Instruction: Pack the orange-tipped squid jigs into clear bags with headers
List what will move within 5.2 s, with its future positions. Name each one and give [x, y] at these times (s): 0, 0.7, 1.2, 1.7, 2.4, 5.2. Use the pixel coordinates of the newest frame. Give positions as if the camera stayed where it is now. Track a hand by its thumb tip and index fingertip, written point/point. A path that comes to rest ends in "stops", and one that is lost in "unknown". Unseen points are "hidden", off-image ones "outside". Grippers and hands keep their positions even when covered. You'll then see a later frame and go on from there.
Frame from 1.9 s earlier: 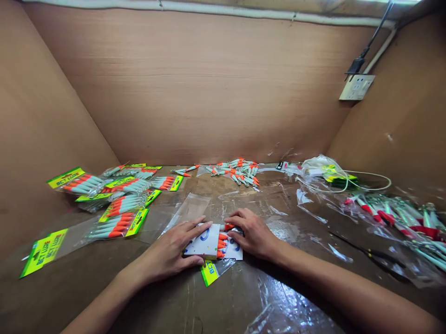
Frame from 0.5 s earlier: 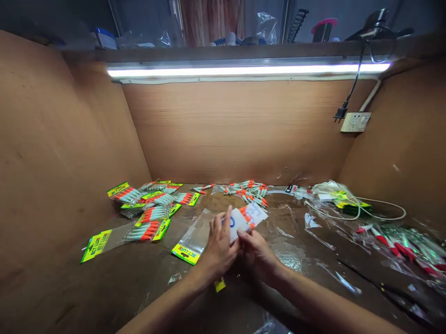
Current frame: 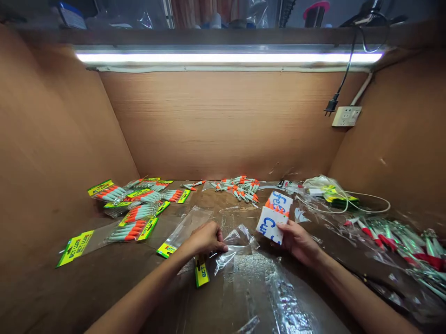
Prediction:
white paper sleeve with blue lettering: [274, 218] [265, 251] [263, 273] [263, 266] [257, 256] [188, 201]
bunch of five orange-tipped squid jigs: [276, 208] [257, 238] [250, 267] [250, 264] [246, 256] [203, 229]
clear bag with yellow header: [222, 253] [218, 227] [223, 250] [226, 246] [226, 248] [194, 220]
left hand: [226, 250]/[218, 244] [214, 221]/[219, 219] [233, 288]/[237, 255] [248, 279]/[245, 249] [246, 279]/[247, 255] [196, 207]/[202, 187]
right hand: [277, 224]/[273, 219] [277, 251]/[263, 249] [271, 270]/[257, 264] [279, 293]/[259, 240] [271, 278]/[252, 253] [266, 242]/[265, 218]

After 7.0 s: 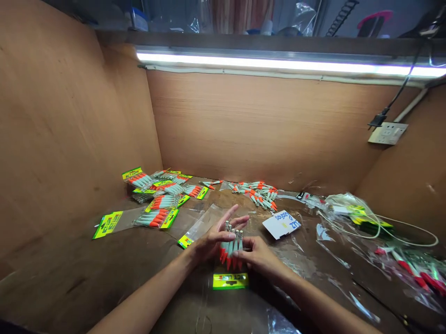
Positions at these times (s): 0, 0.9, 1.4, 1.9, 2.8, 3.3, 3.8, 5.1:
bunch of five orange-tipped squid jigs: [231, 251] [241, 241] [249, 248] [249, 250] [245, 259] [242, 273] [240, 272] [240, 252]
clear bag with yellow header: [231, 259] [240, 247] [248, 254] [247, 256] [241, 266] [238, 276] [236, 276] [237, 257]
left hand: [234, 236]/[238, 207] [241, 231]/[238, 235] [249, 241]/[246, 243] [249, 243]/[245, 240] [247, 246]/[241, 247] [246, 258]/[244, 241] [238, 255]/[238, 244] [242, 242]/[235, 241]
right hand: [234, 255]/[231, 253] [252, 228]/[255, 237] [255, 228]/[255, 229] [253, 228]/[253, 229] [256, 229]/[255, 233] [258, 242]/[253, 243] [252, 243]/[249, 245] [252, 226]/[251, 227]

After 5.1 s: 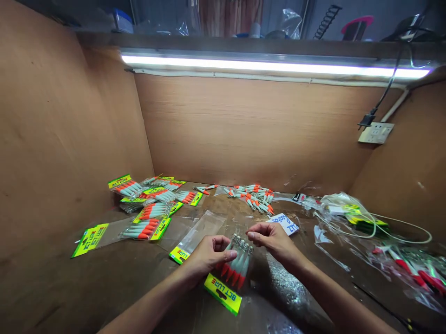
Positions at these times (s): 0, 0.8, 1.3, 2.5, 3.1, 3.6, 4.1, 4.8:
white paper sleeve with blue lettering: [283, 225] [283, 225] [283, 225] [270, 232] [280, 227] stops
bunch of five orange-tipped squid jigs: [236, 263] [241, 282] [238, 282] [238, 268] [235, 271] [237, 260] [236, 271] [237, 277]
clear bag with yellow header: [233, 269] [241, 291] [239, 292] [237, 275] [235, 278] [236, 266] [236, 278] [236, 286]
left hand: [238, 252]/[231, 251] [235, 240]/[240, 243] [228, 240]/[232, 251] [226, 230]/[232, 228] [233, 239]/[233, 240] [235, 247]/[231, 253] [233, 238]/[235, 243] [232, 262]/[235, 244]
right hand: [248, 233]/[247, 235] [247, 241]/[245, 235] [230, 239]/[229, 241] [268, 229]/[259, 221] [238, 238]/[239, 242] [241, 232]/[243, 237] [239, 240]/[239, 243] [239, 248]/[238, 248]

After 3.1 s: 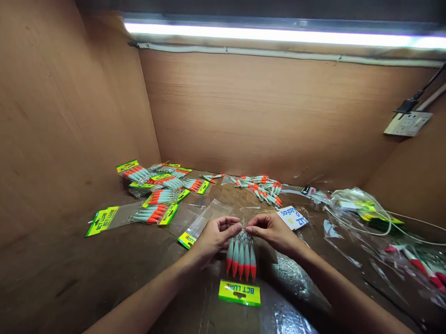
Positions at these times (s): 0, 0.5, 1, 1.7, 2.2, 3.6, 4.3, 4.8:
white paper sleeve with blue lettering: [291, 218] [291, 218] [291, 218] [291, 218] [291, 218] [291, 218] [270, 225] [239, 250]
bunch of five orange-tipped squid jigs: [241, 258] [244, 248] [243, 259] [243, 264] [243, 265] [242, 264] [181, 178] [165, 193]
clear bag with yellow header: [241, 264] [243, 254] [243, 265] [242, 272] [242, 272] [240, 271] [185, 180] [168, 194]
left hand: [242, 229]/[242, 229] [245, 237]/[239, 241] [243, 228]/[244, 232] [240, 251]/[243, 233] [242, 256]/[245, 230] [243, 255]/[245, 233] [174, 167]/[172, 162] [238, 256]/[243, 231]
right hand: [248, 228]/[248, 232] [251, 222]/[252, 227] [249, 230]/[249, 233] [247, 237]/[246, 237] [254, 246]/[248, 243] [275, 270]/[256, 264] [288, 217]/[282, 221] [217, 183]/[217, 180]

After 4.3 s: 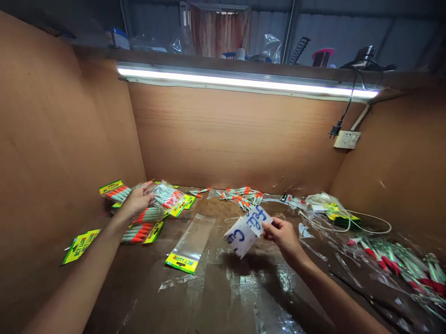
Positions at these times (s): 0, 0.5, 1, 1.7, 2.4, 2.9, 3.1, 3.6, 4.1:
white paper sleeve with blue lettering: [247, 231] [221, 258] [215, 249] [210, 240] [214, 242] [217, 245] stops
bunch of five orange-tipped squid jigs: [167, 196] [151, 211] stops
clear bag with yellow header: [171, 198] [154, 212] stops
orange-tipped squid jig: [204, 190] [199, 190] [204, 184] [205, 206] [208, 245] [212, 248] [216, 246] [222, 242] [215, 243]
orange-tipped squid jig: [197, 195] [197, 195] [197, 195] [197, 195] [194, 195] [229, 202] [234, 212] [229, 237] [224, 246]
left hand: [160, 186]/[158, 182] [222, 267]/[226, 242] [215, 269]/[215, 233] [213, 261]/[214, 224] [212, 270]/[216, 228] [214, 270]/[218, 230] [214, 267]/[218, 229] [216, 262]/[218, 225] [215, 270]/[216, 225]
right hand: [263, 223]/[260, 227] [202, 198]/[203, 196] [208, 189]/[208, 189] [224, 247]/[225, 253] [195, 195]/[196, 194] [234, 200]/[230, 210] [242, 209]/[239, 223] [232, 238]/[232, 238] [202, 195]/[203, 196]

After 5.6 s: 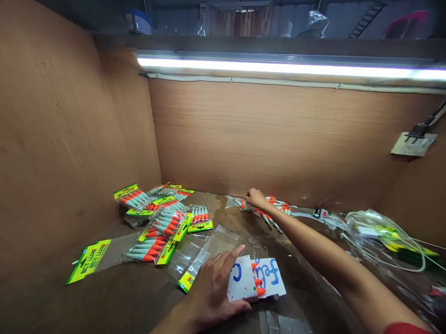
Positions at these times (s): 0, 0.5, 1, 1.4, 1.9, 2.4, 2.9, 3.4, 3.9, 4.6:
white paper sleeve with blue lettering: [253, 279] [255, 282] [257, 283] [256, 283] [255, 288] [254, 288] [255, 283] [259, 298] [260, 300] [270, 262]
orange-tipped squid jig: [260, 292] [261, 296] [265, 299] [264, 300] [263, 305] [261, 305] [265, 299] [272, 321] [270, 321] [282, 269]
orange-tipped squid jig: [258, 283] [257, 286] [264, 293] [265, 294] [261, 296] [257, 295] [264, 294] [276, 316] [273, 312] [285, 269]
orange-tipped squid jig: [254, 266] [258, 269] [257, 268] [259, 275] [262, 284] [261, 285] [260, 274] [264, 292] [264, 298] [263, 248]
orange-tipped squid jig: [241, 202] [238, 196] [277, 255] [267, 264] [259, 278] [258, 278] [259, 273] [263, 282] [266, 290] [268, 251]
orange-tipped squid jig: hidden hidden hidden hidden hidden hidden [278, 254] [271, 268] [265, 282] [265, 247]
left hand: [246, 313]/[245, 249] [249, 321]/[246, 251] [251, 313]/[250, 251] [247, 308]/[250, 248] [249, 320]/[250, 252] [249, 325]/[250, 254] [252, 312]/[244, 244] [256, 333]/[257, 265] [255, 332]/[258, 296] [273, 282]/[263, 259]
right hand: [243, 198]/[245, 197] [234, 194]/[235, 198] [288, 264]/[286, 264] [279, 268]/[280, 268] [255, 233]/[256, 239] [233, 199]/[234, 194] [291, 253]/[288, 248] [264, 280]/[261, 283] [267, 285]/[265, 286] [301, 281]/[288, 266]

